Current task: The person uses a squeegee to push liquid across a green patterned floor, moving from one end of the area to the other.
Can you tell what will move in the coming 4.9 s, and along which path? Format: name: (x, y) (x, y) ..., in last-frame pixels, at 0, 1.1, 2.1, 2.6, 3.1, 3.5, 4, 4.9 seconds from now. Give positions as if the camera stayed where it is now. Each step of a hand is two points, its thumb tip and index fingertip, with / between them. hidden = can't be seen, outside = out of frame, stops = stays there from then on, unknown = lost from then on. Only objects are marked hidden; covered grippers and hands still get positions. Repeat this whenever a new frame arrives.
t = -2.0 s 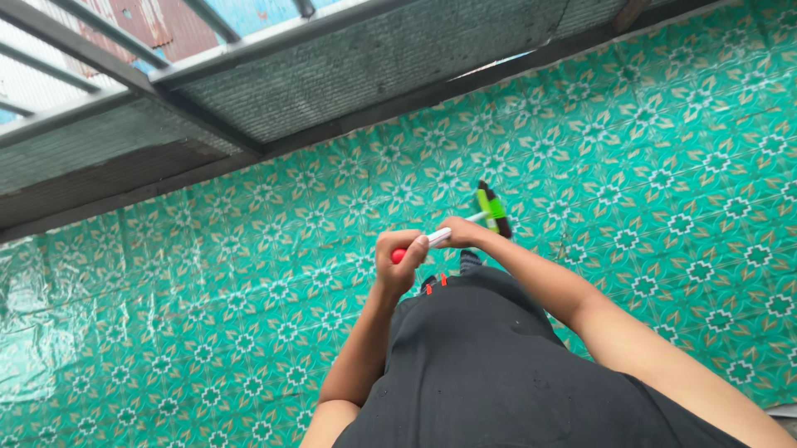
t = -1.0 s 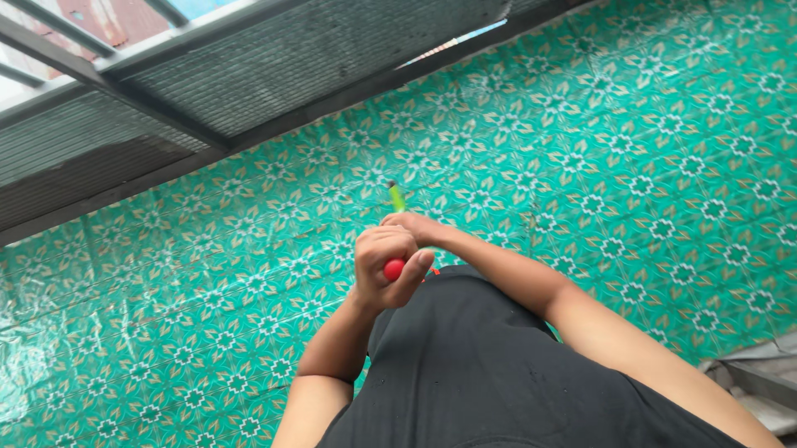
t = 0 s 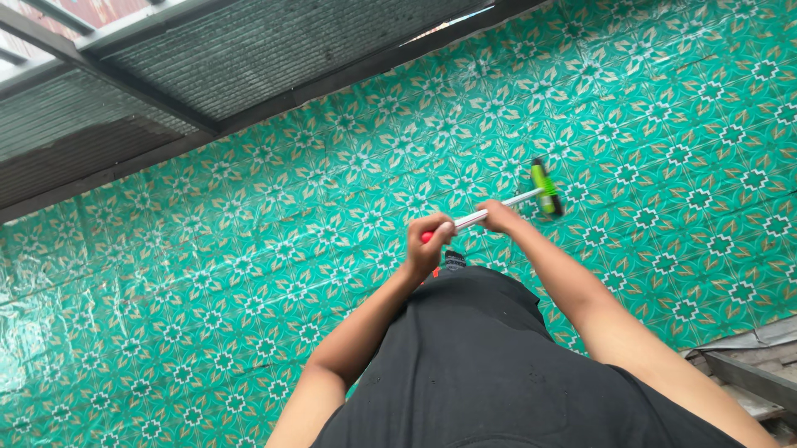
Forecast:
broom with green head and red-tipped white handle: (483, 215) (304, 277) (314, 208) (349, 276) (478, 297) (547, 252) (500, 242) (361, 286)
left hand: (448, 225)/(453, 235) (303, 271)/(294, 295) (343, 203)/(344, 213) (370, 267)/(378, 272) (473, 282)/(477, 282) (517, 257)/(530, 252) (469, 252)/(483, 254) (341, 293)/(344, 296)
right hand: (474, 219)/(479, 217) (327, 242)/(326, 261) (282, 180)/(297, 177) (245, 231)/(260, 231) (393, 332)/(391, 319) (493, 296)/(498, 289) (432, 283)/(431, 273) (362, 309)/(346, 292)

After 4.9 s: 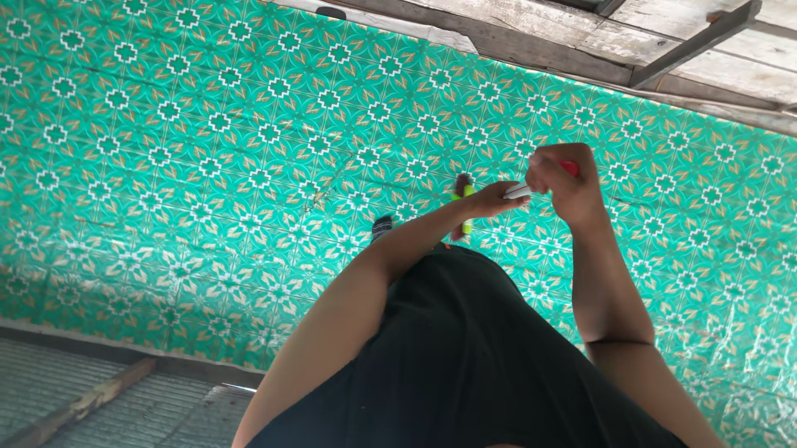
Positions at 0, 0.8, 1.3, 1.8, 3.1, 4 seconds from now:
broom with green head and red-tipped white handle: (513, 192) (399, 158) (353, 150) (455, 164) (484, 145) (438, 122)
left hand: (528, 201)/(525, 199) (425, 174)/(414, 168) (370, 167)/(364, 161) (471, 186)/(460, 177) (486, 170)/(474, 159) (450, 146)/(439, 139)
right hand: (540, 158)/(542, 184) (472, 154)/(487, 150) (389, 162)/(396, 165) (501, 161)/(496, 167) (555, 164)/(562, 164) (488, 113)/(488, 121)

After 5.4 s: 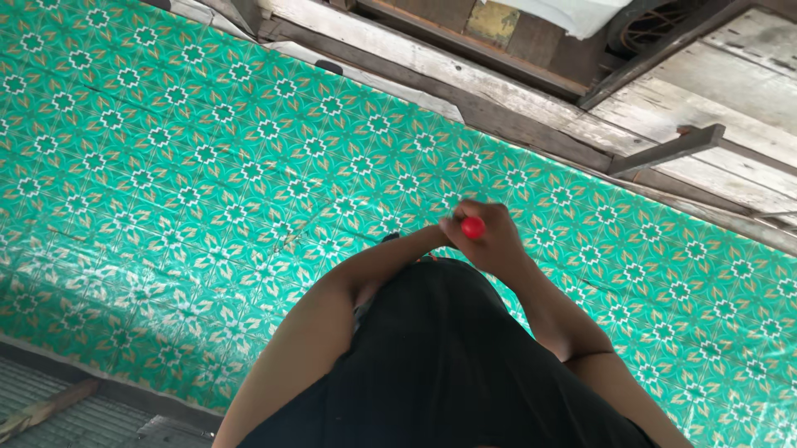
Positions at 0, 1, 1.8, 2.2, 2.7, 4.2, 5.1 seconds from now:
broom with green head and red-tipped white handle: (471, 228) (403, 190) (558, 237) (528, 213) (456, 158) (595, 209) (608, 203)
left hand: (502, 257)/(495, 248) (421, 209)/(410, 184) (554, 258)/(556, 246) (537, 250)/(538, 240) (449, 176)/(444, 172) (583, 232)/(585, 229) (595, 231)/(598, 228)
right hand: (446, 220)/(459, 224) (443, 214)/(448, 212) (560, 222)/(568, 231) (523, 204)/(540, 211) (513, 176)/(519, 171) (648, 187)/(656, 209) (572, 167)/(584, 182)

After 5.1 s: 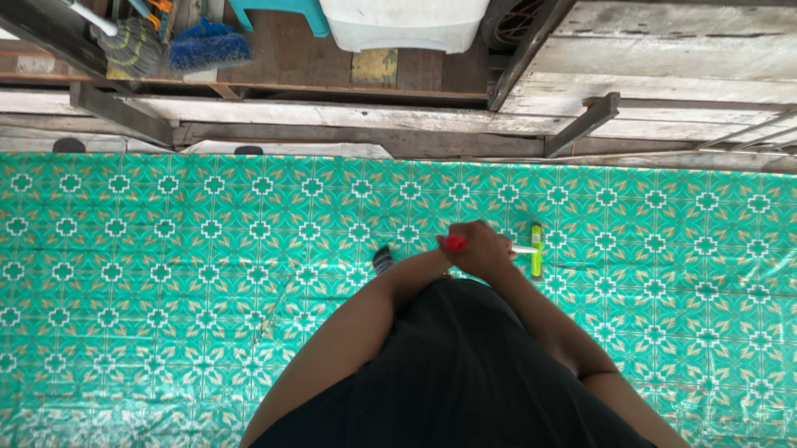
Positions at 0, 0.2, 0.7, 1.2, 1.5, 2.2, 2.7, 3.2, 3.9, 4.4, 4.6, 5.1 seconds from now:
broom with green head and red-tipped white handle: (496, 248) (468, 239) (366, 212) (351, 212) (421, 208) (526, 221) (499, 198) (345, 168) (445, 181) (545, 195) (565, 188) (500, 228)
left hand: (504, 267)/(507, 261) (486, 266)/(490, 259) (384, 222)/(375, 219) (372, 226)/(362, 218) (442, 225)/(434, 218) (524, 241)/(532, 233) (497, 213)/(486, 210) (360, 179)/(348, 168) (460, 197)/(447, 186) (547, 213)/(538, 207) (564, 205)/(548, 202) (506, 230)/(491, 206)
right hand: (436, 239)/(455, 246) (420, 248)/(438, 244) (407, 226)/(411, 226) (382, 221)/(389, 223) (444, 204)/(447, 210) (461, 226)/(474, 223) (545, 215)/(559, 215) (390, 177)/(390, 174) (494, 188)/(494, 194) (602, 194)/(601, 203) (627, 186)/(629, 190) (496, 277)/(506, 258)

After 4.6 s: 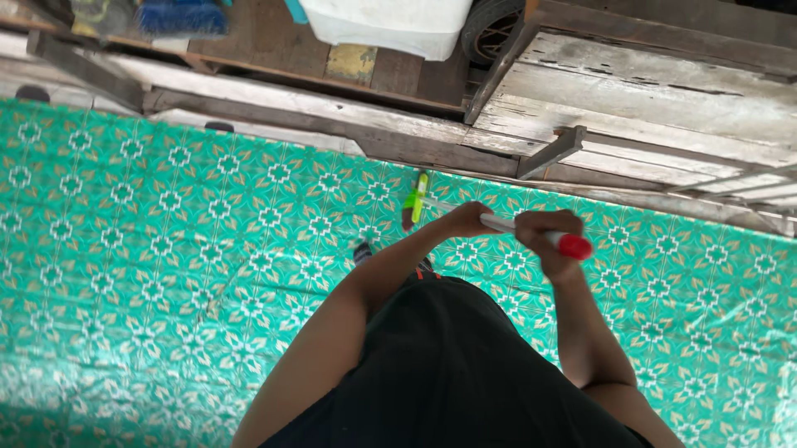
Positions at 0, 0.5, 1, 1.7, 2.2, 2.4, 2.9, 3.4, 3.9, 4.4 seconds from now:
broom with green head and red-tipped white handle: (491, 221) (408, 255) (330, 325) (309, 431) outside (333, 409) (371, 309) outside outside (316, 444)
left hand: (500, 235)/(487, 229) (426, 255)/(415, 228) (324, 337)/(321, 346) outside outside outside (354, 383)/(375, 383) outside outside outside
right hand: (525, 234)/(527, 238) (379, 308)/(391, 290) (373, 286)/(354, 266) (330, 389)/(330, 384) (335, 413)/(340, 410) (351, 365)/(353, 353) (383, 287)/(379, 280) (366, 409)/(361, 403) outside (336, 374)/(328, 375)

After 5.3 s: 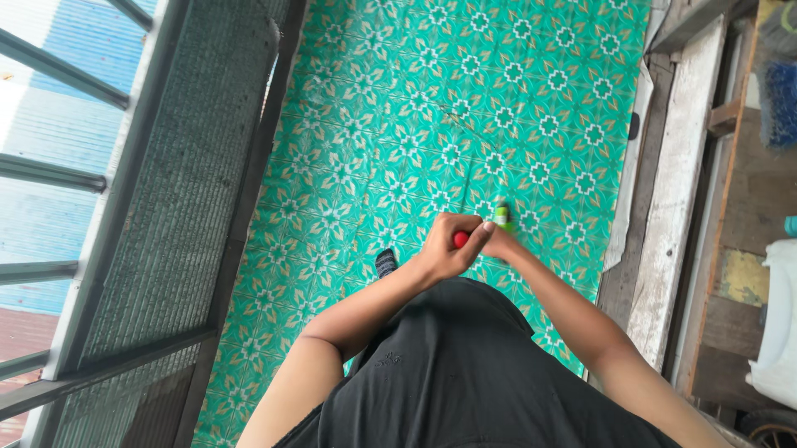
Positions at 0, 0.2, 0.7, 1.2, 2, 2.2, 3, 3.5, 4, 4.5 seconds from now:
broom with green head and red-tipped white handle: (483, 229) (434, 220) (349, 209) (350, 208) (526, 219) (557, 224) (433, 196) (321, 169) (324, 183) (478, 248)
left hand: (491, 224)/(475, 244) (458, 212)/(439, 232) (412, 214)/(393, 222) (428, 221)/(410, 227) (505, 210)/(495, 223) (541, 223)/(540, 226) (424, 176)/(415, 194) (367, 144)/(354, 166) (336, 181)/(312, 199) (450, 235)/(430, 250)
right hand: (466, 239)/(466, 240) (447, 200)/(441, 219) (349, 220)/(345, 208) (343, 216)/(337, 207) (519, 221)/(523, 221) (537, 221)/(541, 220) (423, 218)/(427, 215) (320, 183)/(318, 175) (329, 201)/(322, 195) (476, 247)/(484, 250)

